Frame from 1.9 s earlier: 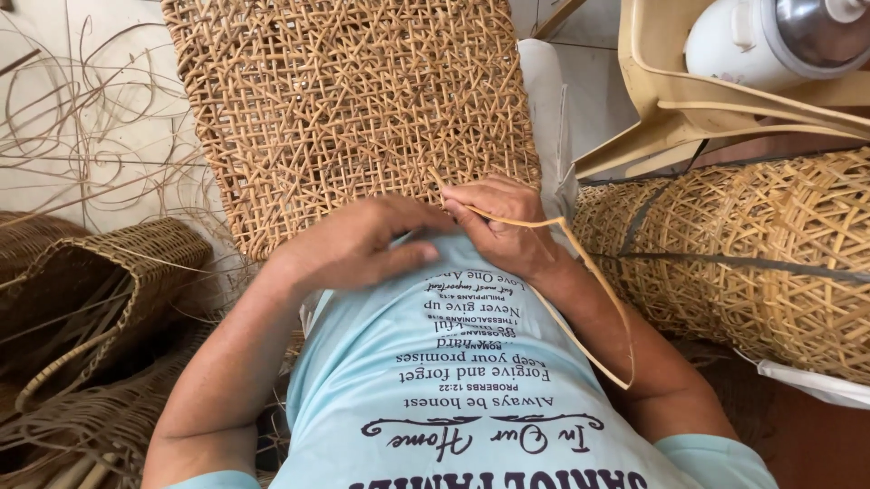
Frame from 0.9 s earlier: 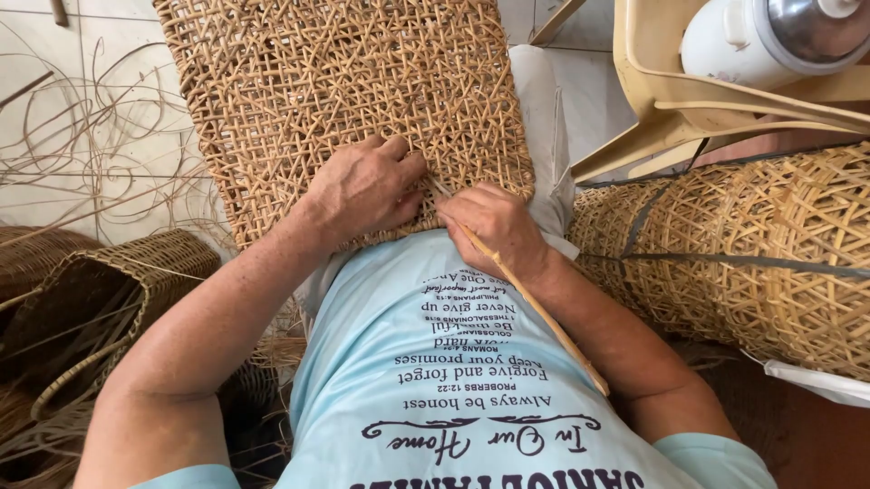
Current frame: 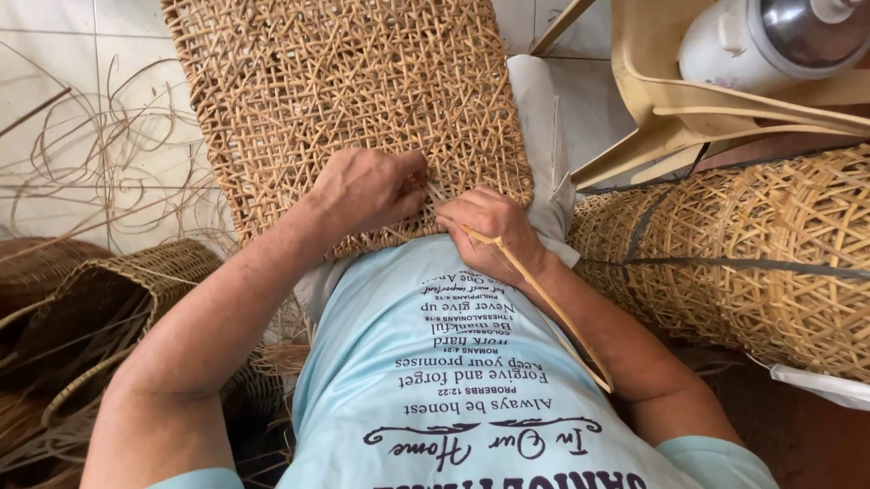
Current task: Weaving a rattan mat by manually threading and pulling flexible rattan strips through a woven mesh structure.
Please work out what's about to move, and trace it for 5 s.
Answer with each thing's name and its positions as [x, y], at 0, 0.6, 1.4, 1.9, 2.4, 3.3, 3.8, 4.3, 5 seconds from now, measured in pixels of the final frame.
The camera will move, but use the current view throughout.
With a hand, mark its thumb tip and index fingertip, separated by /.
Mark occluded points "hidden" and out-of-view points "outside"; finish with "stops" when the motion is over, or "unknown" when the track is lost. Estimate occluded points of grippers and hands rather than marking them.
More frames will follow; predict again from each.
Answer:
thin rattan strip: [560, 316] [631, 283] [687, 257] [750, 191] [655, 44] [589, 56] [625, 234] [578, 300] [572, 298]
left hand: [417, 191]/[410, 180] [380, 187]/[386, 164] [383, 211]/[407, 208] [402, 209]/[419, 195] [466, 275]/[477, 239] [464, 275]/[489, 242] [465, 278]/[487, 251] [415, 211]/[419, 189] [418, 206]/[398, 188]
right hand: [438, 217]/[439, 220] [465, 202]/[456, 204] [462, 228]/[450, 236] [476, 209]/[457, 210] [459, 143]/[451, 157] [420, 118]/[422, 134] [446, 189]/[434, 188] [437, 211]/[430, 207] [441, 215]/[444, 218]

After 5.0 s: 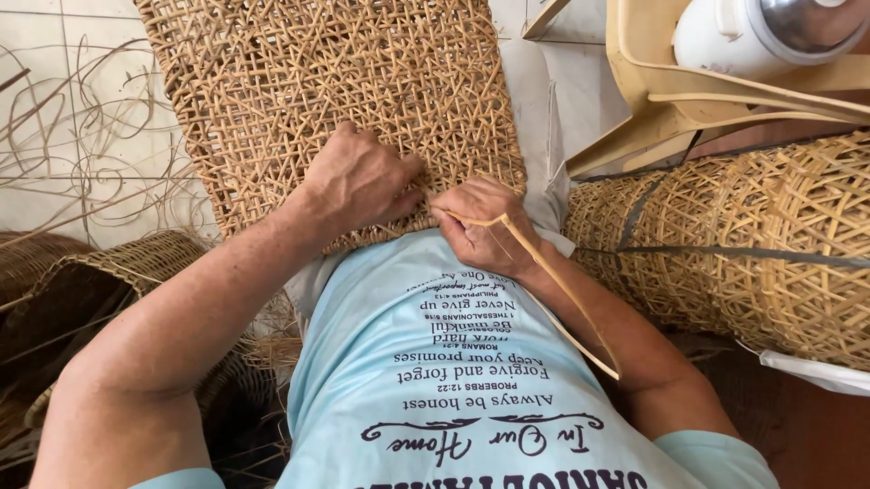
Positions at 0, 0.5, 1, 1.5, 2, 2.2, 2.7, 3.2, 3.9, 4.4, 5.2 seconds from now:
thin rattan strip: [568, 292] [557, 284] [563, 279] [568, 268] [571, 270] [571, 271] [602, 290] [724, 186] [764, 208] [717, 208] [694, 168]
left hand: [410, 199]/[388, 180] [406, 192]/[397, 173] [409, 196]/[402, 173] [414, 199]/[402, 175] [416, 202]/[403, 174] [415, 199]/[404, 173] [388, 185]/[387, 163] [375, 155]/[406, 152] [420, 215]/[413, 195] [406, 214]/[397, 197] [407, 216]/[402, 200]
right hand: [434, 210]/[437, 213] [424, 209]/[435, 216] [428, 206]/[439, 212] [432, 203]/[440, 209] [430, 200]/[441, 208] [428, 199]/[440, 208] [447, 199]/[441, 203] [465, 179]/[450, 180] [446, 189]/[435, 190] [434, 196]/[422, 198] [441, 198]/[429, 202]

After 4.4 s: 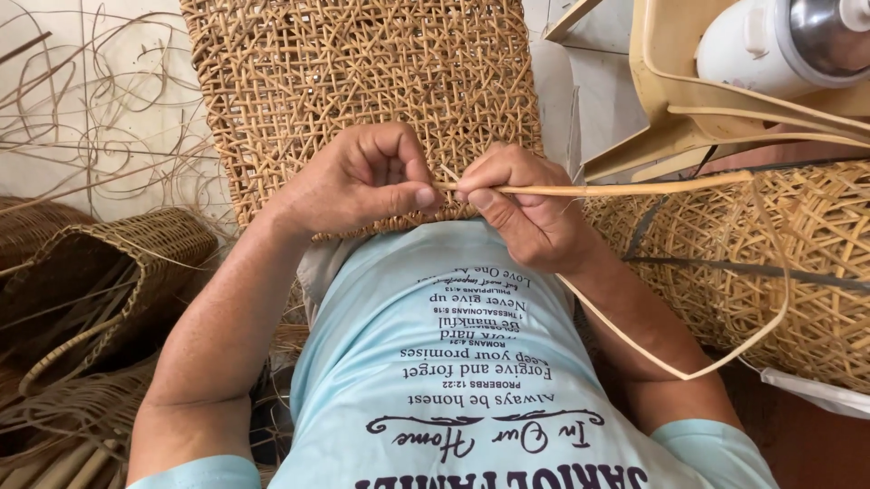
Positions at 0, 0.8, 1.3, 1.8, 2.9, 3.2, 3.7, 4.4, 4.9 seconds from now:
thin rattan strip: [764, 217] [739, 178] [814, 127] [782, 33] [591, 43] [601, 48] [611, 37] [647, 16] [429, 31]
left hand: [441, 203]/[433, 186] [438, 207]/[434, 190] [437, 201]/[450, 164] [501, 260]/[511, 179] [522, 288]/[545, 191] [525, 284]/[547, 171] [533, 283]/[551, 174] [560, 281]/[571, 170] [520, 240]/[516, 132]
right hand: [473, 187]/[460, 189] [477, 190]/[464, 194] [522, 147]/[501, 150] [506, 94]/[502, 97] [445, 101]/[436, 78] [440, 101]/[429, 84] [450, 103]/[442, 77] [444, 102]/[444, 83] [437, 95]/[433, 90]

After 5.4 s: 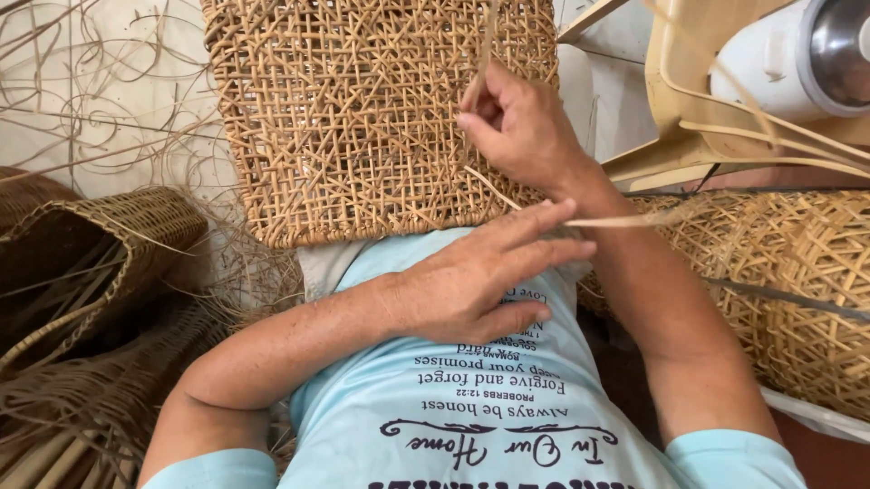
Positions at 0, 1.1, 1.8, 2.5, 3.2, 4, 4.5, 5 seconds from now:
thin rattan strip: [707, 61] [685, 232] [672, 240] [675, 248] [668, 194] [661, 239] [682, 225] [660, 238]
left hand: [547, 313]/[587, 244] [443, 175]/[446, 150] [446, 169]/[452, 148] [448, 171]/[453, 145] [447, 171]/[456, 142] stops
right hand: [465, 113]/[469, 115] [491, 166]/[493, 160] [490, 169]/[491, 169] [498, 177]/[494, 180] [486, 173]/[491, 178] [488, 173]/[489, 177] [486, 177]/[493, 181] [488, 183]/[491, 189]

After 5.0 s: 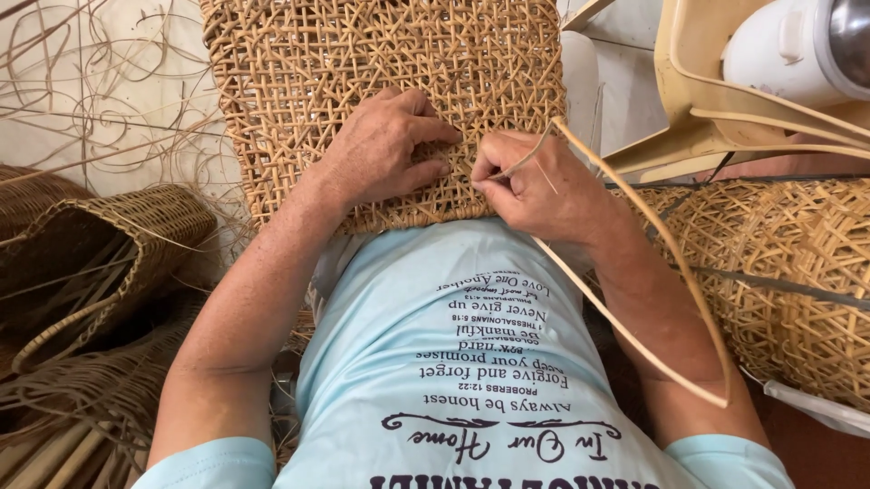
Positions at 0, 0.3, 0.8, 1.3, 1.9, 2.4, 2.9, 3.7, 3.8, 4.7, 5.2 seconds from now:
thin rattan strip: [663, 234] [643, 278] [618, 304] [611, 319] [634, 297] [635, 298] [668, 273] [655, 282] [647, 285] [631, 290] [614, 295]
left hand: [448, 168]/[458, 136] [450, 165]/[454, 142] [449, 171]/[445, 154] [446, 167]/[445, 156] [460, 169]/[458, 149] [453, 164]/[451, 148] [444, 162]/[441, 133] [451, 173]/[446, 144] [452, 172]/[442, 143] [457, 171]/[452, 150] [440, 170]/[440, 153]
right hand: [486, 179]/[490, 185] [497, 193]/[495, 200] [491, 200]/[494, 205] [491, 209]/[499, 211] [511, 207]/[500, 206] [499, 208]/[494, 209] [488, 188]/[486, 181] [480, 187]/[471, 181] [481, 185]/[469, 179] [484, 194]/[480, 190] [475, 189]/[482, 194]

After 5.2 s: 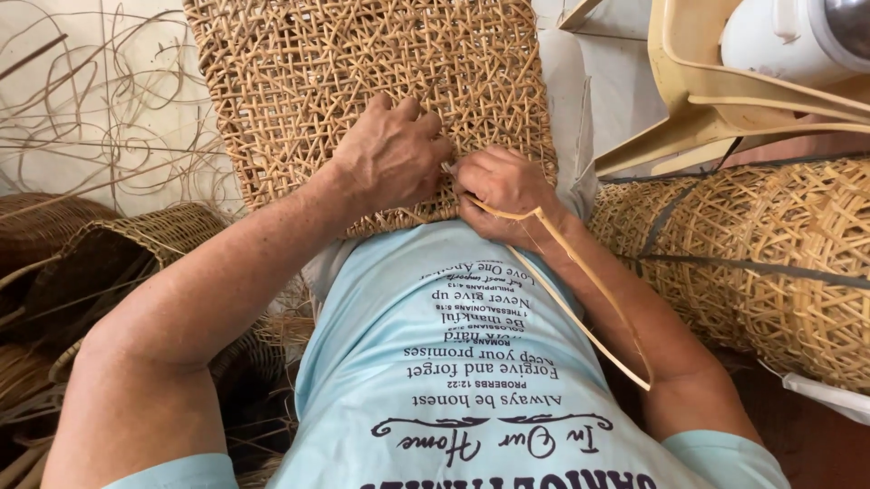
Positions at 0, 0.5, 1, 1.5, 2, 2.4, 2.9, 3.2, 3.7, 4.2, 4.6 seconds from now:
thin rattan strip: [601, 288] [592, 283] [670, 232] [776, 178] [737, 202] [737, 182] [732, 216] [729, 199] [717, 234] [723, 234] [718, 226]
left hand: [422, 174]/[422, 158] [428, 170]/[442, 154] [424, 179]/[419, 149] [430, 218]/[426, 181] [440, 220]/[434, 185] [449, 235]/[444, 209] [453, 237]/[450, 217] [456, 241]/[452, 232] [447, 224]/[440, 199] [445, 227]/[445, 215] [446, 225]/[450, 206]
right hand: [457, 191]/[464, 195] [462, 192]/[468, 195] [462, 189]/[462, 188] [481, 189]/[479, 186] [470, 228]/[468, 224] [478, 220]/[473, 219] [466, 229]/[464, 220] [466, 221]/[462, 214] [458, 224]/[451, 218] [473, 214]/[464, 206] [463, 218]/[457, 211]

